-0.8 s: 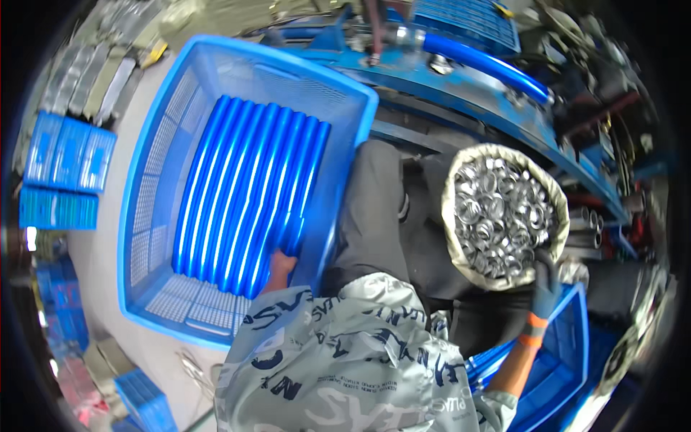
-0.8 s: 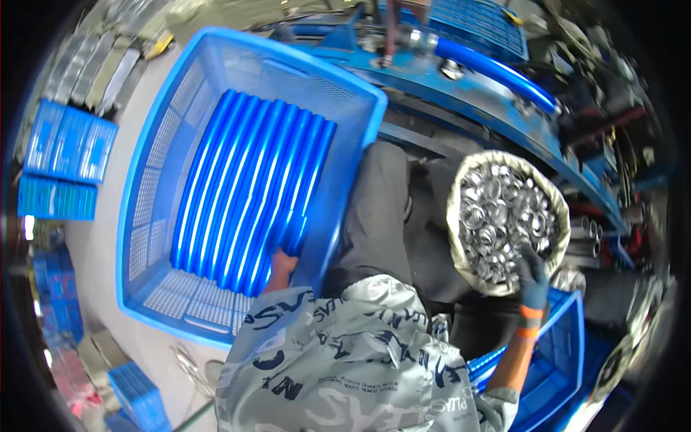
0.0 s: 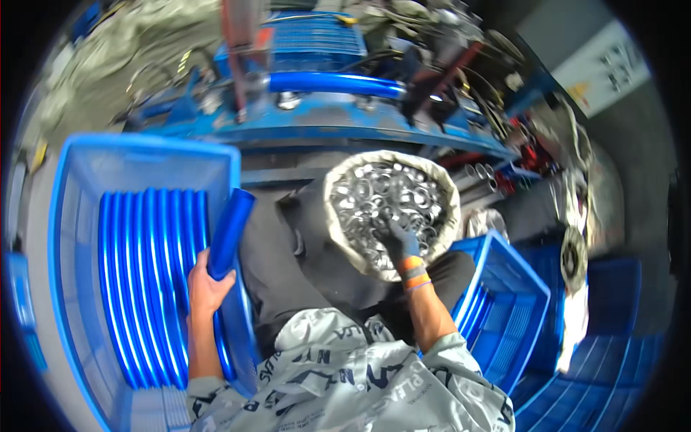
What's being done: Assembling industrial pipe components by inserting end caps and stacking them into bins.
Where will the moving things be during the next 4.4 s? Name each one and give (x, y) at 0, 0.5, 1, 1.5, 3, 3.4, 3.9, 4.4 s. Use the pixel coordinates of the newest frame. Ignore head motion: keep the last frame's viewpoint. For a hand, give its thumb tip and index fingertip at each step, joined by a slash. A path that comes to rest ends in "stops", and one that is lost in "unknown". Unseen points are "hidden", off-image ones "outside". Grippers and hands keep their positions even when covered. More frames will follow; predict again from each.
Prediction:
blue metal tube: (335, 83) (335, 83) (335, 83) (335, 83) (335, 83) (368, 85) (574, 219) (541, 325)
blue metal tube: (225, 246) (346, 241) (337, 246) (272, 204) (286, 200) (269, 208) (356, 88) (360, 94)
silver ring end cap: hidden (430, 250) (420, 243) (182, 113) (194, 210) (176, 221) (268, 80) (287, 85)
silver ring end cap: hidden hidden hidden hidden (388, 185) (367, 191) (437, 99) (431, 104)
left hand: (241, 271)/(221, 249) (328, 256)/(343, 225) (323, 261)/(340, 229) (299, 222)/(284, 195) (257, 202)/(277, 193) (248, 215)/(263, 208) (354, 84)/(349, 89) (361, 85)/(355, 95)
right hand: (394, 225)/(392, 217) (418, 269)/(427, 223) (416, 256)/(419, 222) (369, 238)/(380, 210) (405, 119)/(408, 104) (394, 90)/(397, 70) (540, 240)/(539, 220) (513, 343)/(532, 336)

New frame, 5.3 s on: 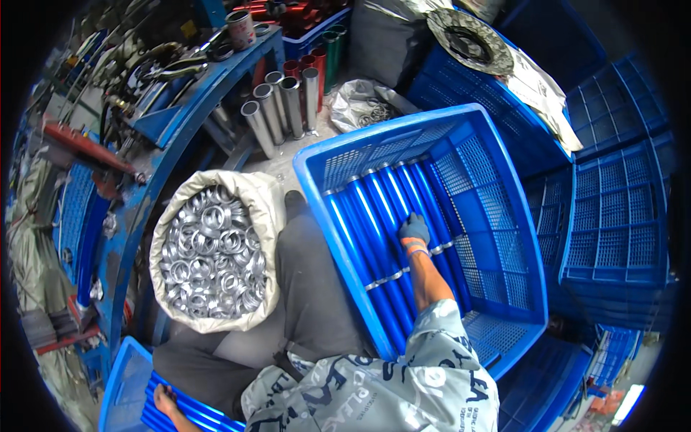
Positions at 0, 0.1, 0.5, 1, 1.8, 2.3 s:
blue metal tube: (406, 216) (403, 196) hidden hidden hidden hidden
blue metal tube: hidden hidden hidden (199, 431) (196, 414) (136, 391)
left hand: (156, 380)/(158, 379) (174, 377)/(175, 377) (252, 414)/(250, 420) (201, 422)/outside (203, 402)/(195, 404) (164, 410)/(148, 410)
right hand: (406, 220)/(414, 212) (413, 193)/(423, 183) (231, 270)/(215, 248) (225, 267)/(201, 246) (222, 237)/(213, 225) (204, 267)/(206, 263)

